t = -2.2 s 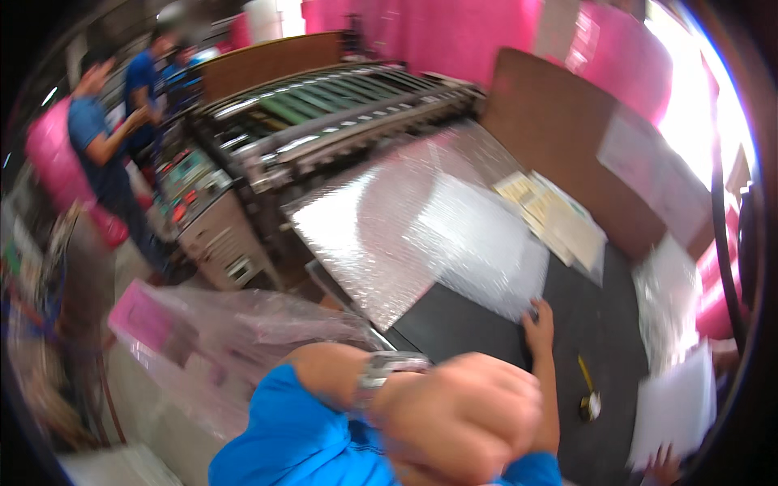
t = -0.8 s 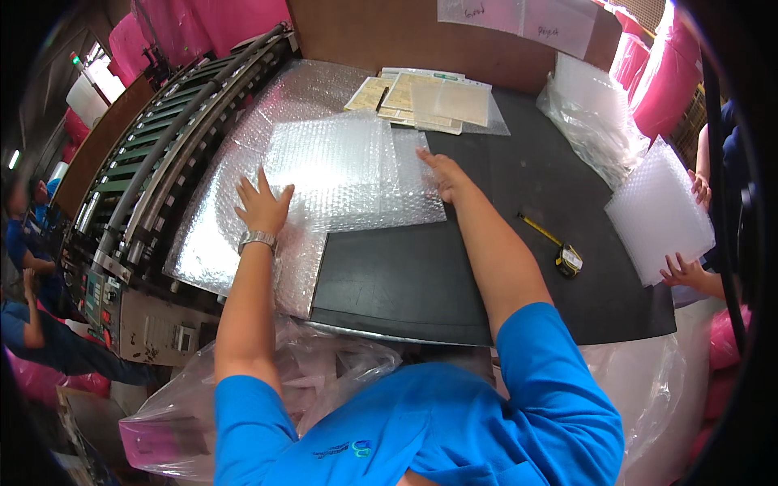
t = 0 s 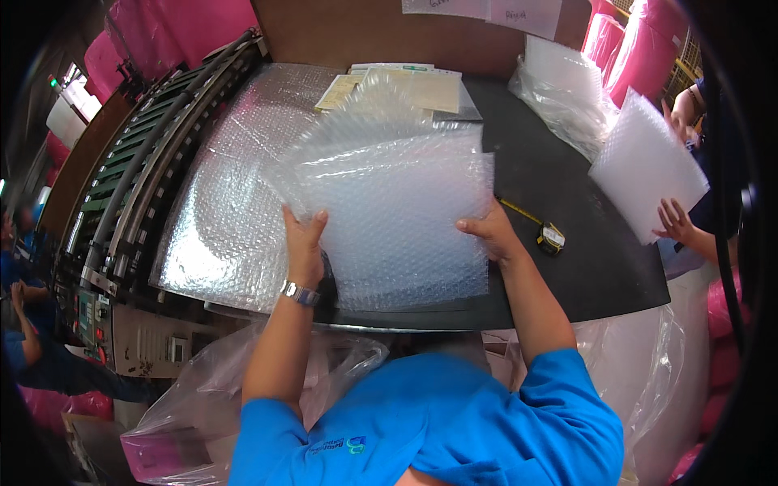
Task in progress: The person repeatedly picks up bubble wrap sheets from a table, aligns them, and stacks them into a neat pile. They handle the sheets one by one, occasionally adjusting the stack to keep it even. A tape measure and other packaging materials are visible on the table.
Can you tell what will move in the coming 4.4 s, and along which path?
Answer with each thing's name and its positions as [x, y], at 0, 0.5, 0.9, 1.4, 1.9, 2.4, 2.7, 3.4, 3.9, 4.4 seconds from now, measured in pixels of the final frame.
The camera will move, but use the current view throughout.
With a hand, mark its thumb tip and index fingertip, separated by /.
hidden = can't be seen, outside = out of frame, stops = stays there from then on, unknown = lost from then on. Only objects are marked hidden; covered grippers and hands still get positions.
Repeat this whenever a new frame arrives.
stack of bubble wrap sheets: [395, 219] [416, 212] [401, 221] [406, 213] [405, 216] [363, 217] [378, 218] [256, 170] [238, 174] [240, 180]
left hand: [324, 213]/[293, 201] [308, 253]/[302, 202] [282, 240]/[325, 216] [343, 269]/[320, 229] [345, 268]/[323, 234] [339, 267]/[301, 211] [335, 269]/[322, 245] [264, 249]/[213, 247] [251, 249]/[206, 249] [247, 248]/[203, 246]
right hand: [460, 224]/[461, 185] [477, 234]/[478, 189] [465, 242]/[470, 196] [471, 255]/[474, 200] [462, 246]/[467, 205] [451, 207]/[453, 133] [448, 211]/[452, 149] [402, 239]/[404, 207] [404, 242]/[403, 212] [405, 244]/[403, 218]

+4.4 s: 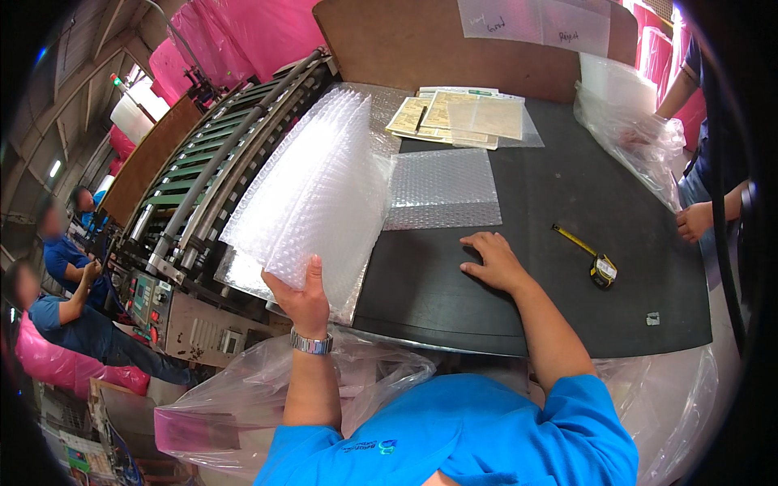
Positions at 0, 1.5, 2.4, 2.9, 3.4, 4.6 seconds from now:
stack of bubble wrap sheets: [314, 194] [444, 246] [456, 226] [466, 227] [470, 226] [654, 232]
left hand: [316, 257]/[274, 251] [403, 289]/[414, 279] [415, 282]/[446, 275] [415, 262]/[450, 259] [419, 261]/[452, 258] [470, 317]/[471, 300]
right hand: [466, 267]/[465, 242] [491, 279]/[493, 250] [503, 305]/[507, 245] [514, 261]/[511, 229] [535, 255]/[517, 229] [676, 260]/[672, 267]

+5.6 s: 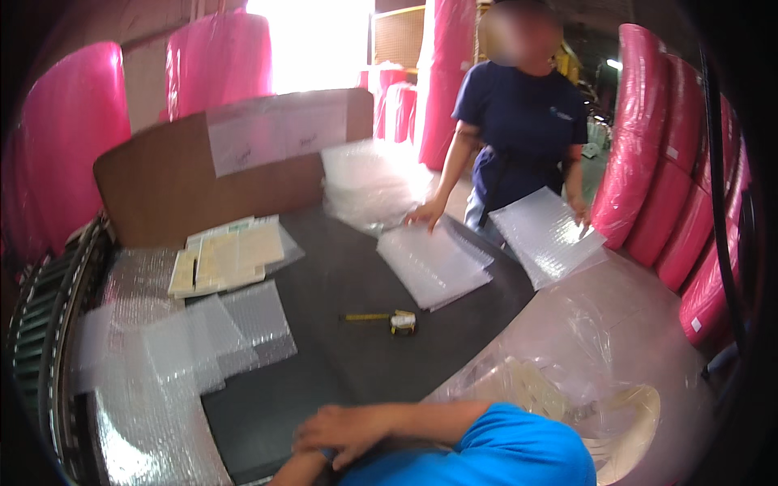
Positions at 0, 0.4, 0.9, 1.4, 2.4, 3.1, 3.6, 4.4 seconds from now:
stack of bubble wrap sheets: [213, 338] [213, 338] [213, 338] [200, 349] [267, 344] [279, 365] [269, 398] [238, 377]
yellow and black tape measure: [402, 322] [399, 323] [390, 297] stops
left hand: [375, 431]/[372, 425] [333, 437]/[331, 429] [323, 432]/[321, 426] [180, 381]/[161, 369] [240, 413]/[204, 393] [259, 422]/[229, 406] [259, 428]/[201, 395] [246, 395]/[213, 382]
right hand: [339, 460]/[299, 440] [395, 338]/[394, 309] [310, 316]/[319, 285] [268, 327]/[269, 316] [342, 359]/[327, 336] [334, 367]/[323, 338] [319, 363]/[299, 337] [319, 293]/[314, 303]

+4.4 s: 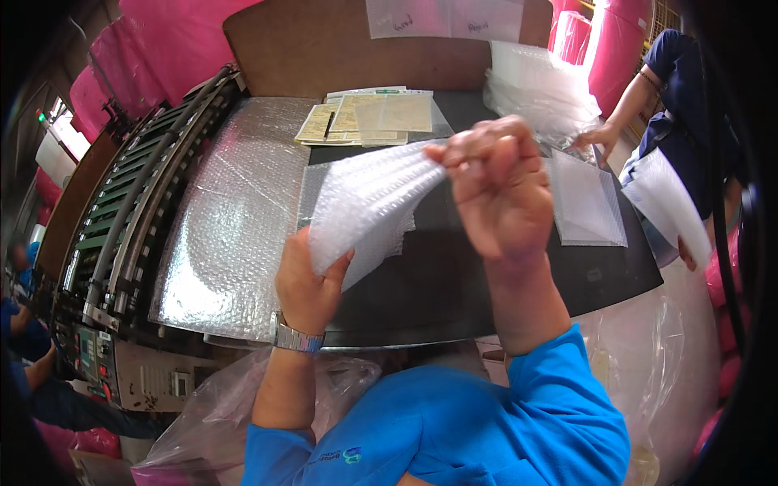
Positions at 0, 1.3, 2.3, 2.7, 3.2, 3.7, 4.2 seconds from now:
stack of bubble wrap sheets: [368, 207] [238, 200] [324, 262] [321, 263] [333, 264] [287, 229] [492, 185]
left hand: [349, 253]/[318, 228] [249, 274]/[213, 277] [266, 319]/[256, 305] [252, 329]/[249, 309] [256, 327]/[249, 308] [268, 310]/[244, 285] [352, 302]/[343, 279]
right hand: [492, 152]/[483, 161] [404, 265]/[399, 243] [404, 193]/[397, 170] [388, 213]/[363, 187] [376, 210]/[361, 197] [461, 217]/[417, 161] [531, 232]/[522, 216]

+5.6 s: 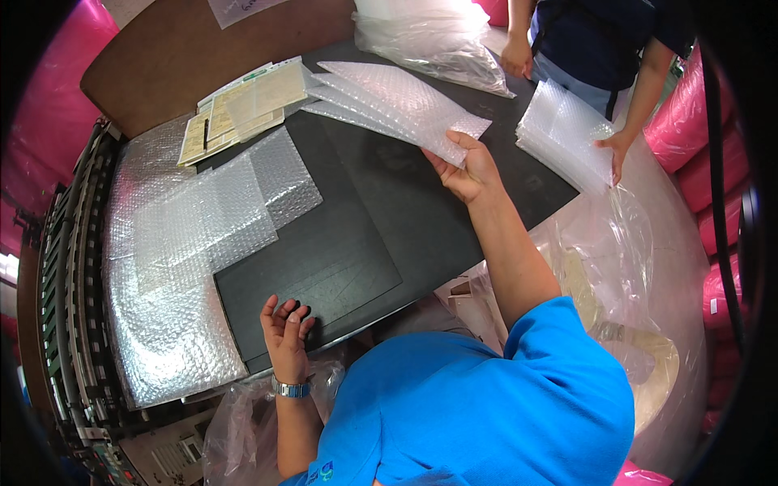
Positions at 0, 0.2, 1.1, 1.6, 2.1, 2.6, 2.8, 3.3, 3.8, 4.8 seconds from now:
stack of bubble wrap sheets: [399, 107] [411, 93] [446, 102] stops
stack of bubble wrap sheets: [225, 209] [225, 209] [225, 209] [202, 228] [209, 225] [220, 214] [243, 206] [235, 231] [291, 257] [265, 245]
left hand: [292, 314]/[276, 296] [292, 314]/[276, 296] [303, 312]/[284, 294] [314, 313]/[295, 293] [243, 298]/[223, 286] [185, 263]/[155, 260] [224, 268]/[203, 254] [222, 305]/[189, 292] [254, 309]/[231, 296] [268, 310]/[240, 291]
right hand: [450, 129]/[440, 126] [459, 115]/[451, 109] [343, 142]/[351, 133] [283, 196]/[288, 170] [285, 190]/[285, 175] [274, 188]/[287, 176] [277, 189]/[282, 175] [321, 211]/[304, 172] [346, 226]/[332, 176] [330, 224]/[315, 174]

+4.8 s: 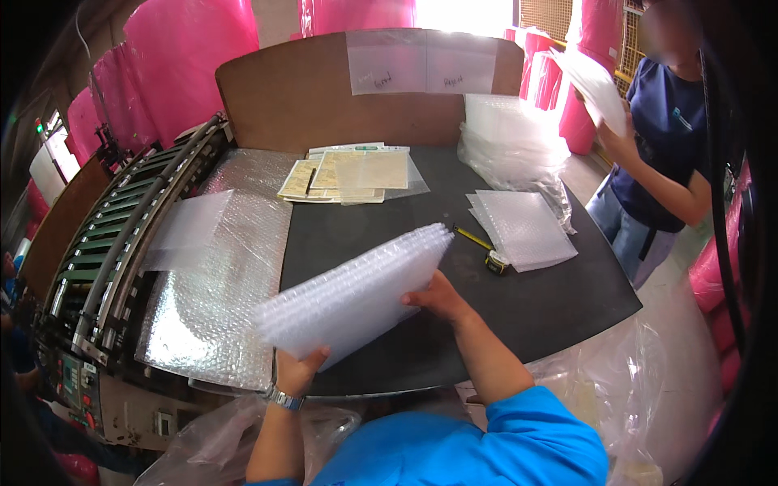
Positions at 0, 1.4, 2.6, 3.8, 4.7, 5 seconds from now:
stack of bubble wrap sheets: [355, 295] [225, 268] [322, 293] [387, 223] [429, 213] [500, 209]
left hand: [325, 346]/[306, 322] [232, 339]/[201, 337] [287, 360]/[256, 334] [240, 468]/[253, 466] [308, 438]/[314, 433] [346, 429]/[345, 417]
right hand: [403, 300]/[402, 258] [384, 315]/[380, 291] [375, 295]/[369, 281] [417, 266]/[408, 265] [469, 240]/[474, 227] [529, 232]/[538, 225]

